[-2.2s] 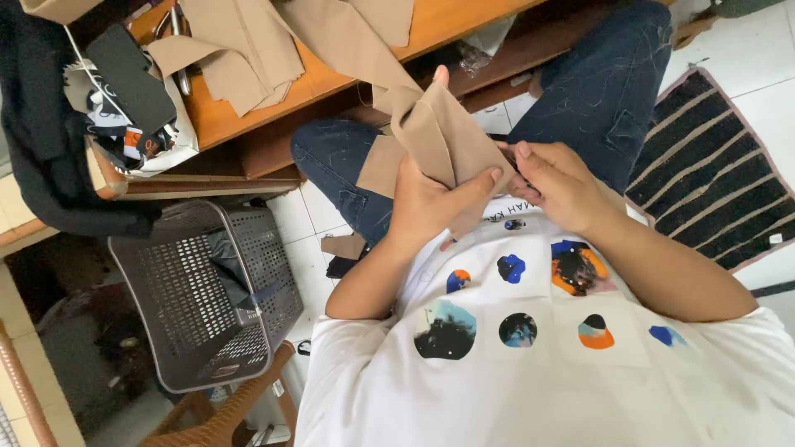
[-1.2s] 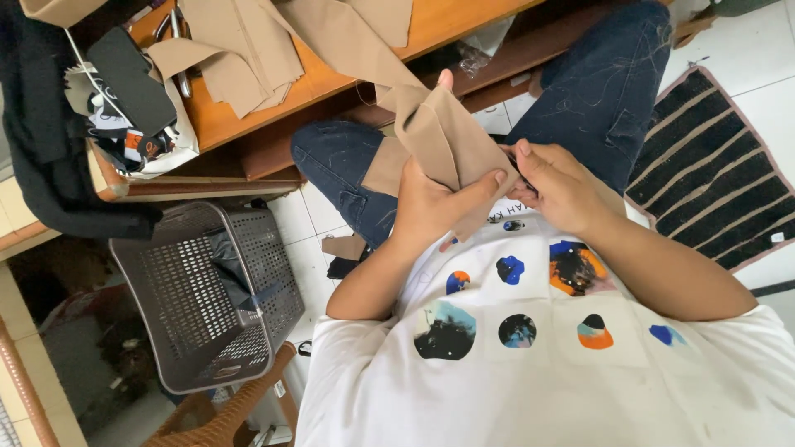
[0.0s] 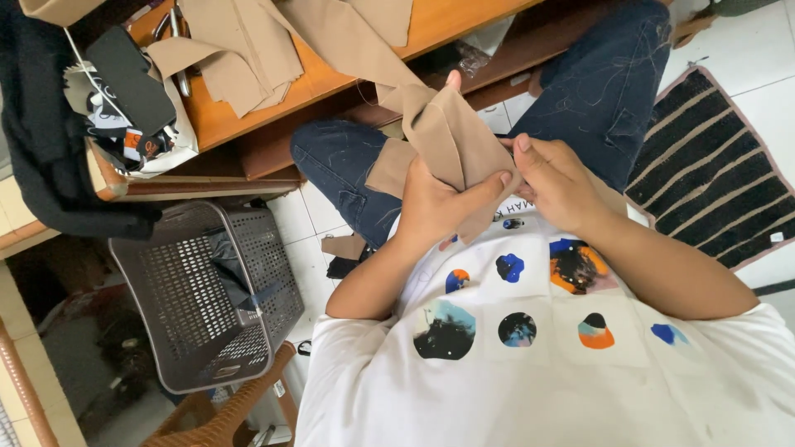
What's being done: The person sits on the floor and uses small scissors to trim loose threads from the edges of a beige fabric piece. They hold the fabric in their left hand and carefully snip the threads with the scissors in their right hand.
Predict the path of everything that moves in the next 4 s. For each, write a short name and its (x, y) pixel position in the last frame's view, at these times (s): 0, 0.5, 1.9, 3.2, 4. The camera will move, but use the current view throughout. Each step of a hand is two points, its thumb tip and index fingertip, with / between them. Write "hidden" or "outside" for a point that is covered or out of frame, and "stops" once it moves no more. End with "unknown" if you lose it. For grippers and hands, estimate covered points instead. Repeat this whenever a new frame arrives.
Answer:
small black thread scissors: (512, 151) (520, 151) (548, 148) (553, 155) (510, 158)
left hand: (519, 176)/(495, 140) (516, 180)/(497, 133) (502, 180)/(469, 114) (508, 182)/(488, 120) (505, 163)/(475, 126)
right hand: (519, 132)/(515, 198) (533, 128)/(517, 170) (496, 162)/(501, 151) (572, 110)/(514, 155) (518, 140)/(520, 200)

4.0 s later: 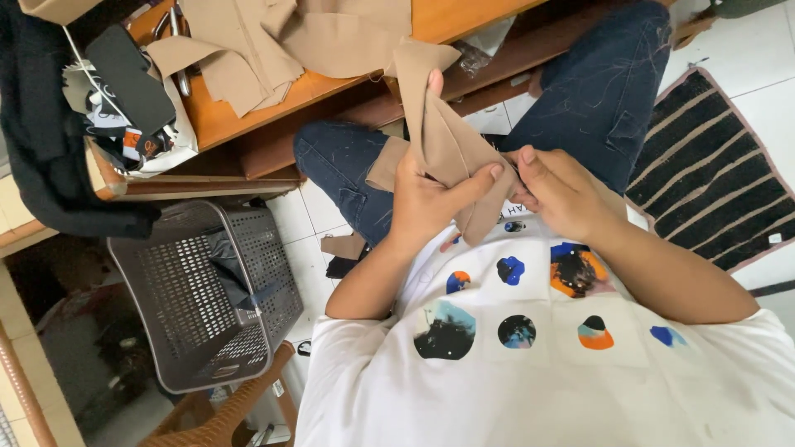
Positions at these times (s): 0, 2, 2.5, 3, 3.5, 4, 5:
long beige fabric piece: (452, 147) (463, 149) (465, 148) (469, 151) (470, 150) (471, 150) (474, 133)
small black thread scissors: (512, 161) (512, 158) (514, 159) (519, 168) (515, 158) (515, 157) (558, 154)
left hand: (508, 167)/(478, 129) (527, 181)/(499, 134) (526, 183)/(499, 139) (527, 187)/(500, 144) (527, 190)/(500, 146) (527, 193)/(500, 150) (502, 167)/(496, 132)
right hand: (520, 143)/(521, 203) (520, 140)/(525, 203) (524, 138)/(526, 201) (521, 139)/(525, 200) (523, 139)/(516, 197) (520, 138)/(515, 199) (502, 150)/(509, 143)

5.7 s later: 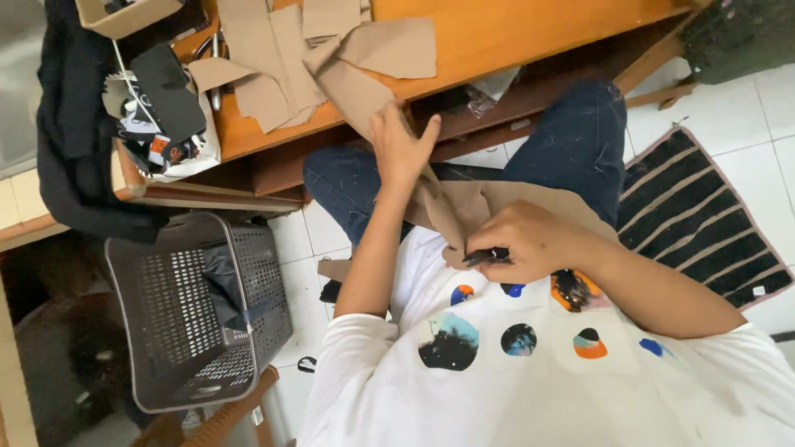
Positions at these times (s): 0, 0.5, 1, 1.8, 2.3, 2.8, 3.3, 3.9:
long beige fabric piece: (432, 201) (407, 122) (460, 146) (464, 140) (442, 144) (442, 134) (430, 112) (441, 167)
small black thread scissors: (487, 256) (491, 238) (524, 164) (523, 143) (523, 164) (506, 180) (501, 213) (531, 174)
left hand: (433, 120)/(399, 103) (362, 19)/(375, 22) outside/(358, 12) (343, 48)/(392, 44) (340, 44)/(344, 21) (468, 158)/(419, 123) (431, 119)/(399, 105) (360, 115)/(298, 76)
right hand: (481, 263)/(466, 261) (479, 246)/(486, 249) (492, 166)/(490, 169) (494, 152)/(495, 156) (489, 174)/(492, 176) (471, 180)/(469, 176) (466, 213)/(469, 213) (499, 181)/(508, 184)

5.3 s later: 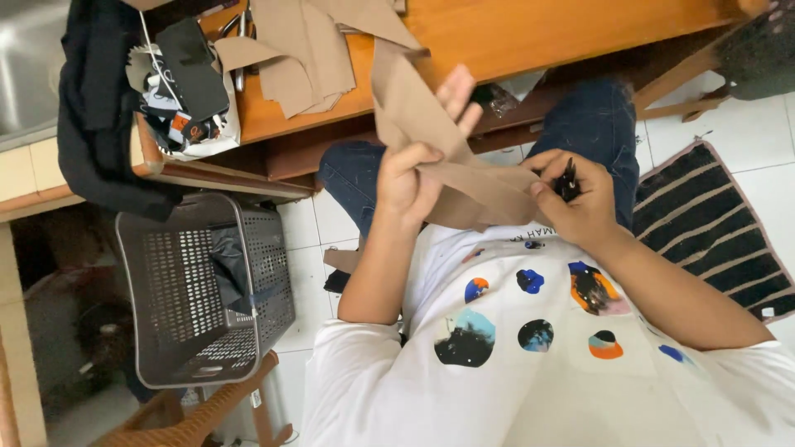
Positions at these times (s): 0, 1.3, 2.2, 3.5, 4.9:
long beige fabric piece: (447, 155) (463, 155) (434, 150) (481, 160) (459, 143)
small black thread scissors: (568, 181) (576, 198) (560, 181) (568, 167) (596, 140)
left hand: (447, 147)/(438, 70) (481, 201)/(453, 86) (505, 164)/(509, 155) (429, 173)/(440, 169) outside
right hand: (528, 182)/(539, 189) (535, 186)/(544, 190) (525, 165)/(532, 166) (529, 163)/(530, 160) (572, 161)/(562, 158)

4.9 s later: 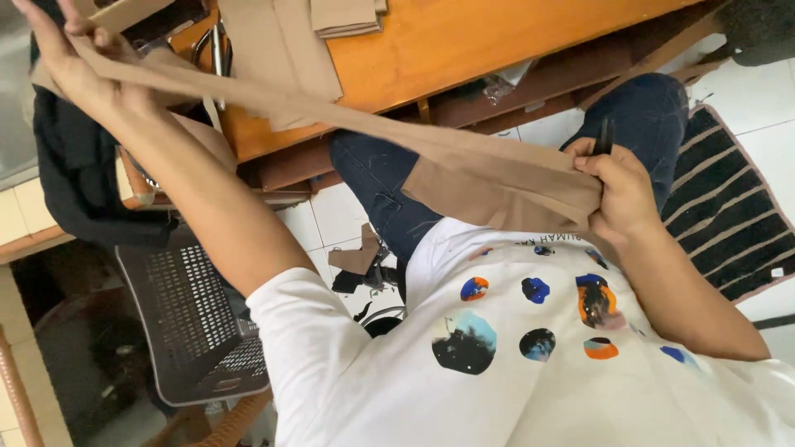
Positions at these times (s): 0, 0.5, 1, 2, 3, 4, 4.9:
long beige fabric piece: (460, 155) (408, 127) (442, 105) (463, 125) (439, 148) (414, 147) (434, 161)
small black thread scissors: (604, 139) (565, 162) (547, 159) (573, 174) (554, 161) (540, 190) (566, 163)
right hand: (580, 163)/(569, 160) (543, 164)/(536, 160) (524, 156)/(521, 152) (536, 170)/(537, 162) (520, 163)/(516, 157) (497, 204)/(501, 191) (519, 163)/(523, 160)

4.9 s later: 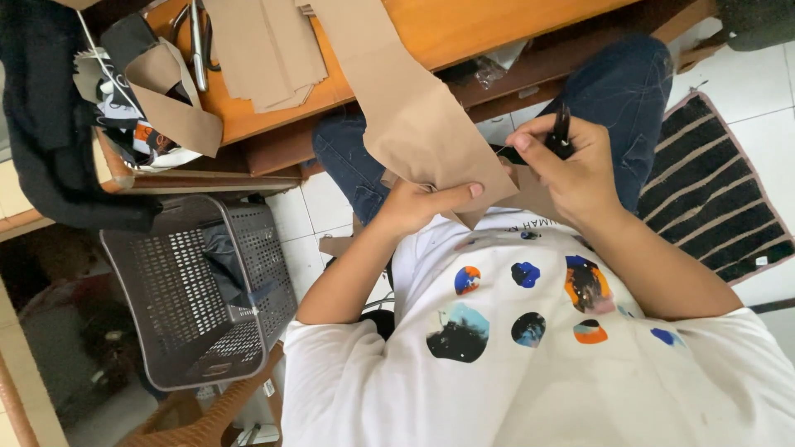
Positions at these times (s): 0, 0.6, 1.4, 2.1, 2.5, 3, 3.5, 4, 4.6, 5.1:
small black thread scissors: (560, 133) (511, 162) (503, 161) (513, 176) (514, 180) (517, 169) (541, 149) (497, 151) stops
left hand: (489, 197)/(488, 157) (483, 182)/(475, 143) (483, 170)/(469, 131) (484, 166)/(473, 133) (491, 165)/(480, 141) (486, 167)/(459, 143) (480, 179)/(457, 161) (489, 170)/(463, 149) stops
right hand: (511, 133)/(515, 131) (521, 152)/(508, 175) (512, 151)/(491, 182) (512, 154)/(491, 179) (511, 154)/(483, 171) (521, 150)/(495, 168) (493, 159)/(498, 150) (516, 149)/(502, 177) (507, 148)/(514, 191) (508, 147)/(511, 191)

